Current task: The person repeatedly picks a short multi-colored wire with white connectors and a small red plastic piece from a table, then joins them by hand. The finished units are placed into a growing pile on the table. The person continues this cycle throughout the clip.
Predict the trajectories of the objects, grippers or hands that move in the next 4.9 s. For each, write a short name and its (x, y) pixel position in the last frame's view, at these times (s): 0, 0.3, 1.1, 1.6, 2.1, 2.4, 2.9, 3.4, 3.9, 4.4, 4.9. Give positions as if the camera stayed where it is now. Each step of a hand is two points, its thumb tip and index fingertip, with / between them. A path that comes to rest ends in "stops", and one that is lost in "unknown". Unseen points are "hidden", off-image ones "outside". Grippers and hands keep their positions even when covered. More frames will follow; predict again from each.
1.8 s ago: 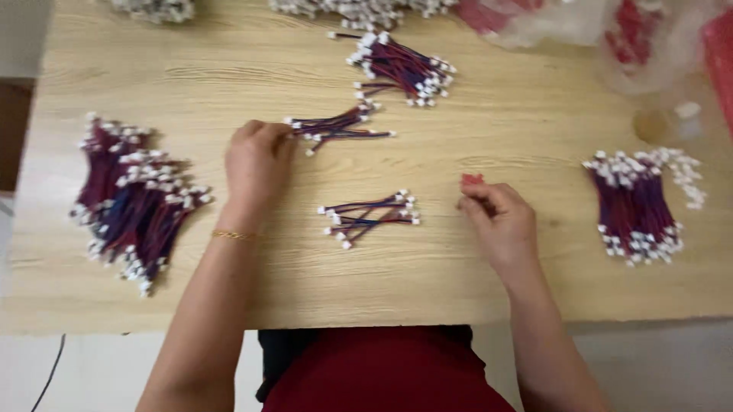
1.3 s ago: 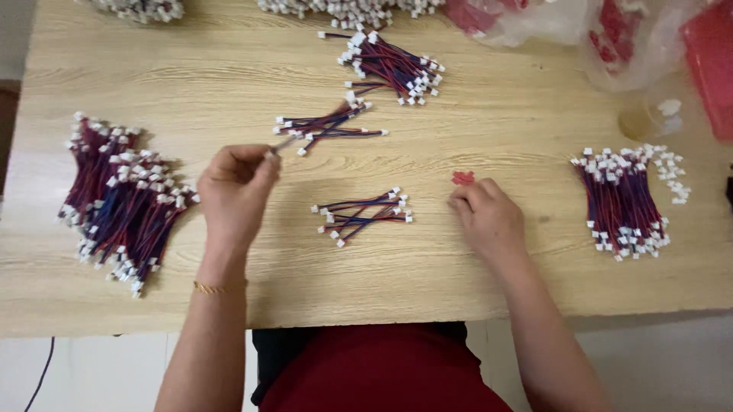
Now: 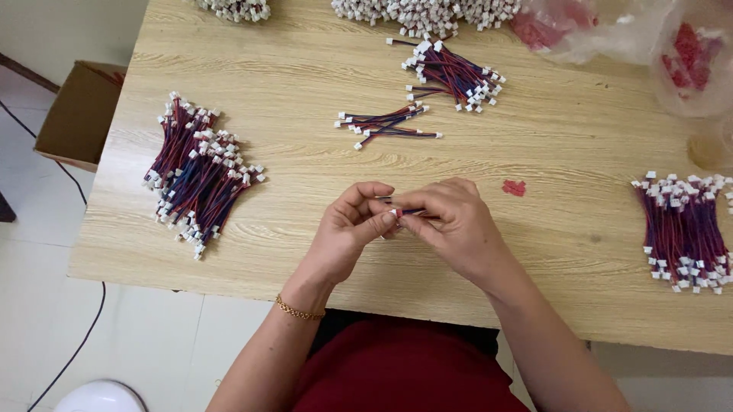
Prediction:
red and blue wire with white connectors: hidden hidden hidden (397, 128) (404, 124) (410, 175) (423, 192) (422, 204) (419, 204) (424, 209) (414, 203)
left hand: (395, 216)/(390, 190) (395, 216)/(389, 190) (386, 212)/(386, 183) (372, 135)/(369, 130) (373, 146)/(364, 129) (371, 191)/(367, 181) (386, 195)/(385, 184) (387, 200)/(384, 183) (390, 201)/(386, 185) (402, 224)/(401, 202) (366, 198)/(369, 179)
right hand: (402, 217)/(395, 206) (403, 219)/(399, 215) (390, 213)/(388, 207) (538, 196)/(538, 189) (509, 194)/(514, 188) (512, 184)/(517, 185) (399, 215)/(397, 201) (394, 204)/(396, 198) (398, 205)/(394, 199) (400, 225)/(402, 220) (405, 203)/(403, 199)

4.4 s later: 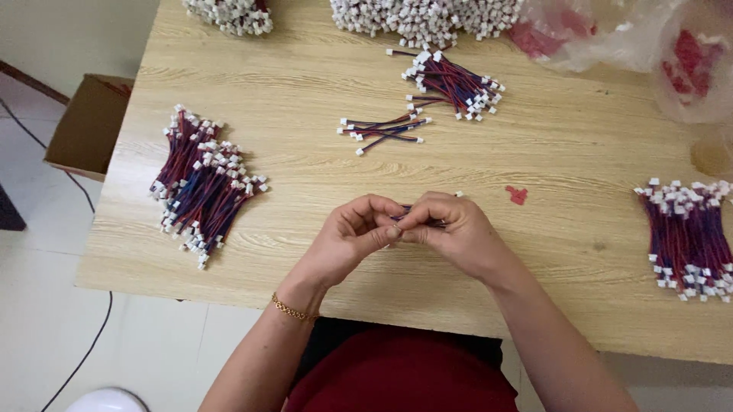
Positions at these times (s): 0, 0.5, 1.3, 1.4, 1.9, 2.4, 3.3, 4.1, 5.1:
red and blue wire with white connectors: hidden hidden (382, 128) (382, 128) (368, 133) (443, 198) (428, 213) (429, 213) hidden
small red plastic piece: hidden hidden hidden hidden (494, 193) (413, 209) (403, 211) hidden hidden
left hand: (401, 232)/(401, 211) (366, 206)/(369, 188) (347, 136)/(342, 131) (345, 137)/(341, 131) (325, 148)/(321, 139) (392, 199)/(394, 189) (394, 211)/(390, 193) (405, 220)/(404, 204) (349, 140)/(351, 137)
right hand: (400, 233)/(402, 229) (405, 212)/(403, 207) (511, 187)/(518, 187) (512, 184)/(521, 184) (496, 196)/(501, 186) (412, 216)/(413, 201) (401, 221)/(402, 206) (403, 219)/(404, 211) (533, 198)/(540, 199)

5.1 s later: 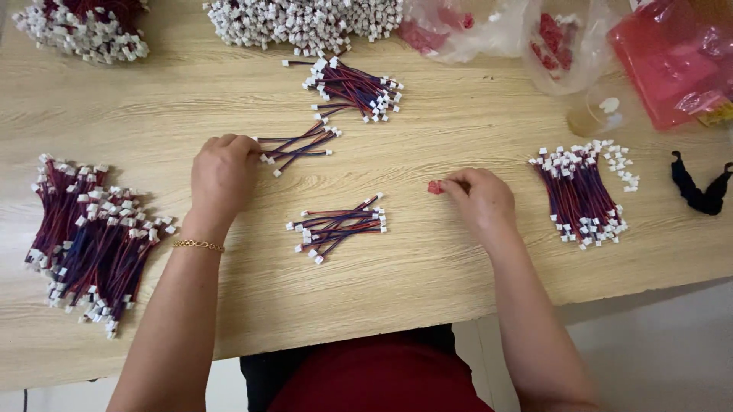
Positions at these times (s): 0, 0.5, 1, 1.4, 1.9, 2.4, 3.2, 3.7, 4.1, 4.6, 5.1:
red and blue wire with white connectors: (290, 138) (248, 139) (306, 179) (321, 190) (330, 190) (342, 212) (336, 217) (330, 229) (334, 231) hidden hidden
red and blue wire with white connectors: hidden hidden hidden hidden (281, 135) (281, 135) (281, 135) (281, 135) (281, 135) (283, 136) (265, 113)
small red plastic piece: hidden hidden hidden hidden (449, 193) (313, 236) (312, 240) (318, 254) hidden hidden hidden
left hand: (254, 157)/(255, 154) (216, 166)/(218, 151) (278, 226)/(278, 211) (297, 239)/(296, 223) (297, 239)/(299, 223) (300, 232)/(304, 220) (306, 242)/(300, 224) (315, 257)/(306, 230) (311, 253)/(312, 227) (254, 142)/(250, 134) (242, 161)/(233, 151)
right hand: (440, 184)/(447, 184) (443, 177)/(451, 180) (437, 186)/(442, 181) (436, 182)/(443, 182) (450, 197)/(457, 185) (316, 236)/(309, 226) (311, 247)/(310, 234) (320, 257)/(316, 249) (312, 250)/(313, 246) (458, 210)/(456, 200) (422, 206)/(430, 202)

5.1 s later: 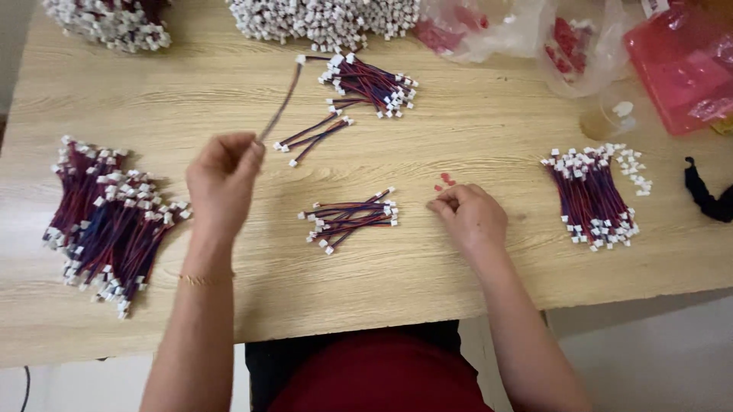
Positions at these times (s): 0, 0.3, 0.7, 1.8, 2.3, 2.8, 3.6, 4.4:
red and blue wire with white connectors: (284, 103) (337, 183) (361, 205) (352, 210) (360, 224) (359, 222) hidden hidden
small red plastic piece: (432, 204) (434, 189) (330, 227) (330, 230) (327, 224) (338, 232) hidden hidden
left hand: (259, 150)/(251, 140) (296, 208)/(297, 198) (317, 220)/(318, 204) (325, 230)/(318, 205) (323, 224)/(313, 198) (334, 234)/(327, 204) (272, 151)/(272, 137) (261, 147)/(258, 140)
right hand: (433, 202)/(441, 198) (434, 198)/(435, 192) (337, 235)/(331, 219) (333, 237)/(331, 224) (328, 229)/(328, 222) (339, 240)/(340, 232) (459, 194)/(461, 186) (431, 193)/(434, 189)

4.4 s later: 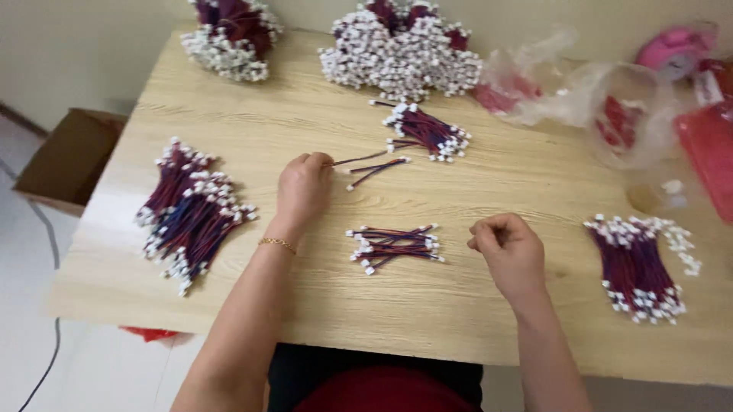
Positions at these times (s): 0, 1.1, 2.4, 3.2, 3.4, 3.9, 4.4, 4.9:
red and blue wire with white connectors: (360, 158) (408, 238) hidden hidden hidden hidden hidden hidden
red and blue wire with white connectors: (376, 167) (376, 167) (376, 167) (374, 148) (381, 180) (392, 220) (400, 230) (400, 237)
small red plastic piece: (472, 230) (389, 234) hidden hidden hidden hidden hidden hidden
left hand: (330, 169)/(329, 163) (381, 234)/(374, 212) (352, 209)/(350, 195) (345, 178)/(340, 172) (345, 204)/(345, 198) (365, 224)/(366, 215) (371, 227)/(362, 210) (372, 233)/(368, 220)
right hand: (478, 231)/(481, 228) (385, 235)/(388, 229) (436, 226)/(435, 215) (495, 228)/(500, 226) (507, 229)/(508, 226) (392, 230)/(391, 222) (380, 229)/(380, 222) (377, 236)/(376, 226)

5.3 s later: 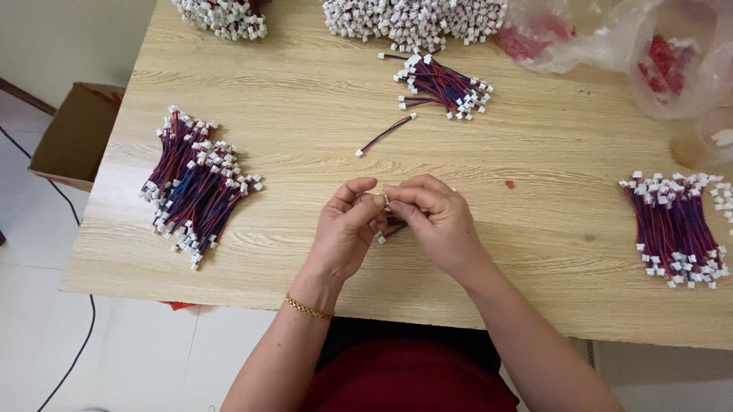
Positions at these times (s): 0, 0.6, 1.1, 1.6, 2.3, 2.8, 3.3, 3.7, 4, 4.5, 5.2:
red and blue wire with white connectors: (386, 133) (386, 133) (386, 133) (390, 135) (409, 175) (417, 203) (420, 205) (422, 205) (418, 207) hidden hidden
bunch of wires with white connectors: (409, 215) (409, 215) (409, 215) (409, 215) (409, 215) (409, 215) (409, 215) (409, 219) (409, 222) (408, 227) (636, 207)
small red plastic piece: (510, 184) (510, 184) (510, 184) (486, 187) (440, 191) (394, 198) (395, 201) (396, 209) hidden hidden hidden
left hand: (381, 201)/(374, 184) (386, 207)/(379, 183) (382, 214)/(380, 195) (371, 161)/(359, 145) (374, 177)/(377, 166) (389, 196)/(382, 172) (390, 200)/(385, 178) (394, 208)/(388, 180) (395, 213)/(391, 186) (364, 201)/(365, 184) (389, 216)/(390, 205)
right hand: (389, 202)/(385, 191) (396, 210)/(390, 204) (387, 211)/(388, 205) (511, 190)/(518, 190) (440, 198)/(441, 178) (397, 202)/(391, 196) (393, 204)/(391, 198) (394, 215)/(390, 209) (384, 221)/(384, 213) (410, 233)/(418, 223) (628, 211)/(641, 216)

